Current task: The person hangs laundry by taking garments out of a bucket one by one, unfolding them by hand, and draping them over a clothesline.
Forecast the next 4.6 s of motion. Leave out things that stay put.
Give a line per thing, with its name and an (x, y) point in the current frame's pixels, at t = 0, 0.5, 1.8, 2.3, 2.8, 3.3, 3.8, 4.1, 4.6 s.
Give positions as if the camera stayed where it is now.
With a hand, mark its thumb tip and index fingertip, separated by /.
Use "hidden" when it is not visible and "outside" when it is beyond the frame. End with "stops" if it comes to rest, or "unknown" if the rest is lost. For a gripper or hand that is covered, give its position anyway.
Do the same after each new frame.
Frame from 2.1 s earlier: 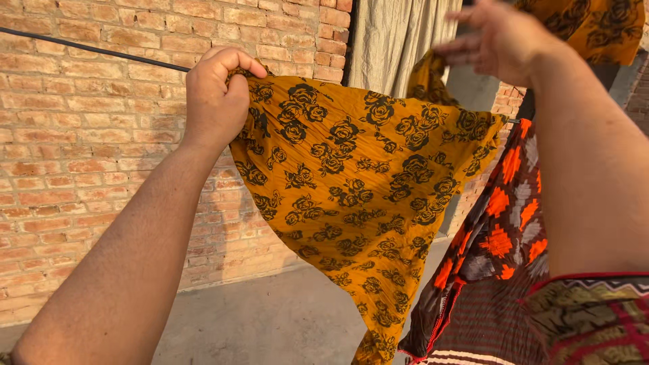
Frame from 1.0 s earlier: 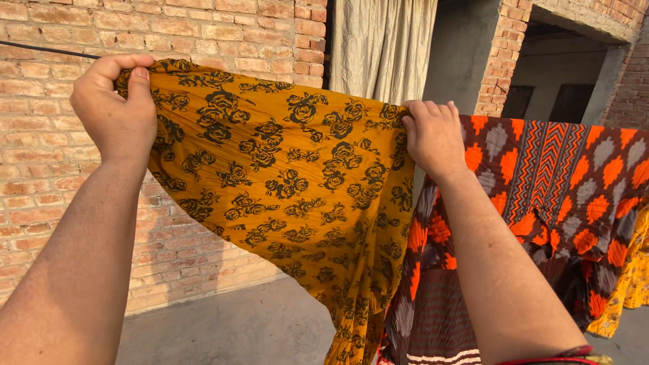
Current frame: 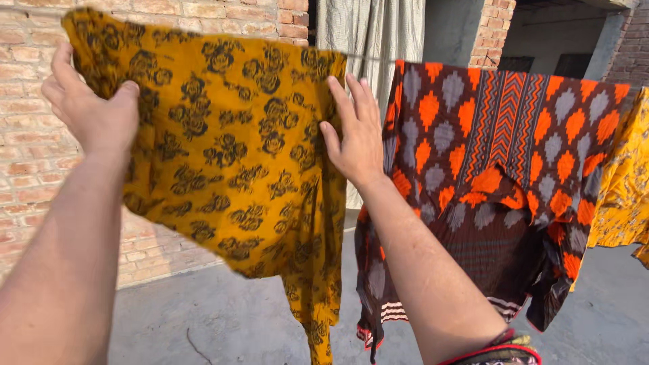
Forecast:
mustard garment with black rose print: (233, 157) (212, 161) (201, 163) (206, 170) (207, 186) (207, 186) (207, 186) hidden hidden
left hand: (129, 91)/(68, 43) (319, 253)/(305, 238) (293, 277)/(276, 241) (313, 311)/(309, 281) (311, 347)/(309, 295) outside outside unknown
right hand: (328, 126)/(337, 85) (329, 261)/(330, 261) (358, 291)/(362, 282) (333, 298)/(332, 296) (336, 320)/(344, 287) outside unknown

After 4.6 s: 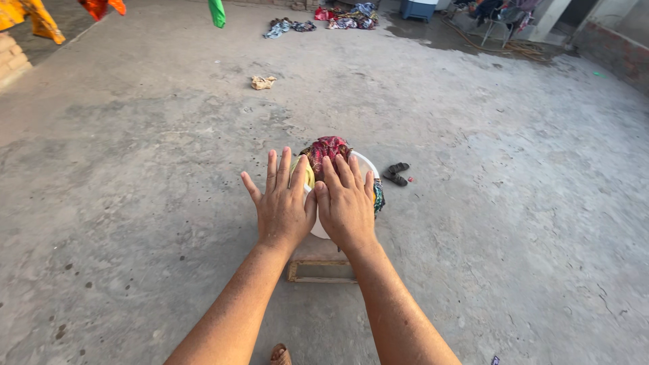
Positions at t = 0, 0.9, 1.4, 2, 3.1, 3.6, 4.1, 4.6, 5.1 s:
teal, yellow and orange patterned scarf: (378, 198) (378, 198) (378, 198) (361, 203) (366, 207) (367, 210) (372, 192) (377, 185) (386, 169)
left hand: (314, 187)/(304, 157) (361, 183)/(356, 163) (350, 214)/(342, 195) (336, 231)/(332, 220) (354, 242)/(350, 236) (354, 242)/(350, 237) (352, 239)/(347, 232) (350, 243)/(344, 223) (349, 236)/(350, 222)
right hand: (321, 183)/(327, 158) (373, 176)/(377, 166) (368, 210)/(368, 198) (361, 218)/(362, 202) (369, 214)/(377, 193) (366, 216)/(382, 209) (377, 193)/(385, 187) (379, 182)/(385, 171) (395, 162)/(395, 146)

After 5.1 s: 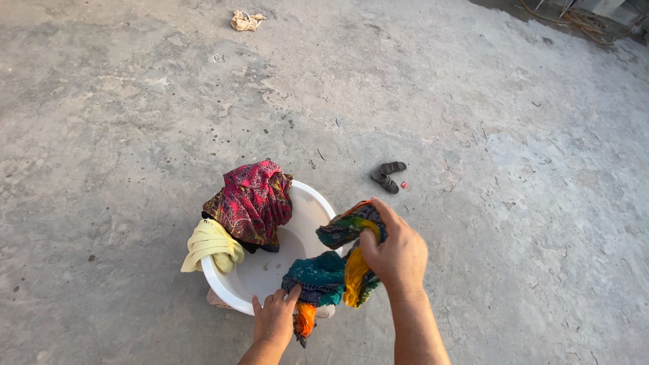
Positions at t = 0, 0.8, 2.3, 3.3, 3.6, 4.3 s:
teal, yellow and orange patterned scarf: (340, 262) (308, 232) hidden hidden hidden hidden
white plastic bucket: (274, 250) (238, 294) (238, 294) hidden hidden hidden
left hand: (289, 309)/(297, 284) (263, 258)/(300, 260) unknown
right hand: (367, 234)/(374, 200) (337, 198)/(353, 136) unknown

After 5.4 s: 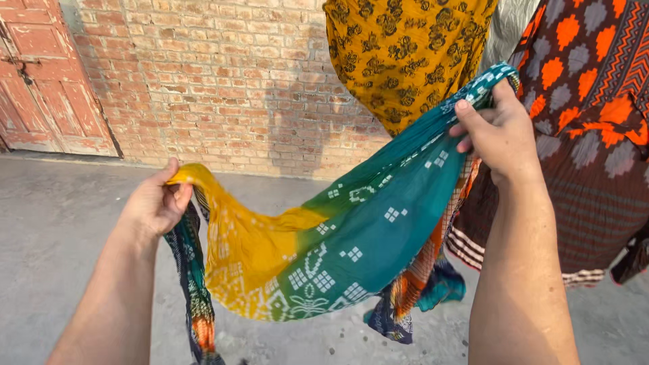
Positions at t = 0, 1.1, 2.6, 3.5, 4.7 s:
teal, yellow and orange patterned scarf: (340, 238) (276, 177) (287, 126) (245, 112) (277, 60)
left hand: (181, 167)/(189, 175) (297, 135)/(292, 115) (247, 87)/(253, 75) outside outside
right hand: (457, 101)/(467, 83) (311, 166)/(305, 149) (345, 52)/(352, 56) (321, 98)/(319, 95) outside

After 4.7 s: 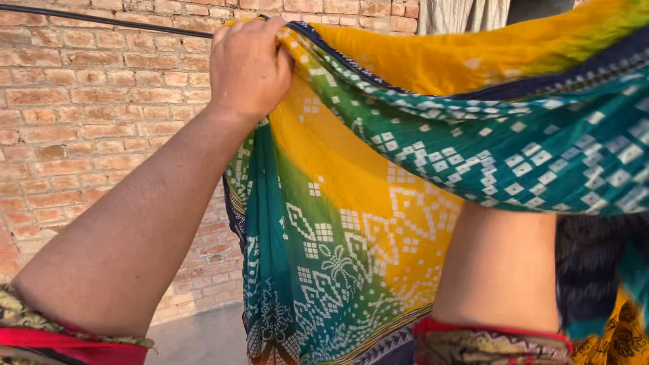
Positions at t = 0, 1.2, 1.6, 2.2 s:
teal, yellow and orange patterned scarf: (365, 193) (326, 198) (329, 205) (351, 195)
right hand: (437, 42)/(441, 38) (528, 101)/(521, 93) (510, 117)/(536, 102) (568, 84)/(585, 77)

